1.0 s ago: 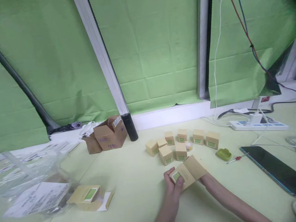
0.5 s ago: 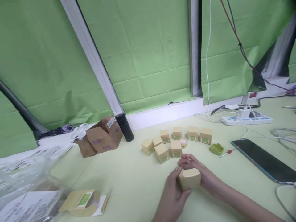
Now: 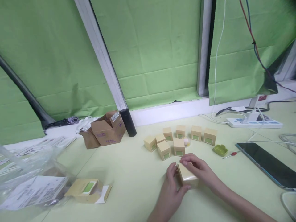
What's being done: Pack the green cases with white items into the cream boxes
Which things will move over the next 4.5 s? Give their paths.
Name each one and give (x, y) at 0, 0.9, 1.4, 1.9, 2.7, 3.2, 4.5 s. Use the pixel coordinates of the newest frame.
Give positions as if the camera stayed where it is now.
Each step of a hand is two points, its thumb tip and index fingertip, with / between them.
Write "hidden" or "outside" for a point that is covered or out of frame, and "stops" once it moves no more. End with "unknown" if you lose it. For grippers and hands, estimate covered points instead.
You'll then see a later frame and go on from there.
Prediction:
cream box with green label: (187, 175) (177, 163) stops
open cream box with green label: (86, 191) (86, 191) (99, 183) (157, 176) (146, 177) stops
green case: (220, 150) (220, 150) (220, 150) (220, 150) (208, 147) (175, 163) (183, 165)
small white rounded item: (187, 142) (196, 147) (202, 151) (212, 155) (224, 148) (200, 166) (199, 173)
clear plastic wrapper: hidden hidden (204, 149) (215, 153) (226, 205) stops
left hand: (186, 187)/(175, 164) (159, 172)/(149, 155) (95, 189)/(100, 175) (156, 184)/(155, 167) (196, 181)/(188, 161) (173, 162)/(175, 157) (185, 169)/(184, 165)
right hand: (184, 161)/(181, 163) (186, 149)/(181, 143) (200, 146)/(193, 151) (204, 144)/(205, 156) (208, 146)/(212, 153) (189, 158)/(186, 150) (189, 168)/(184, 174)

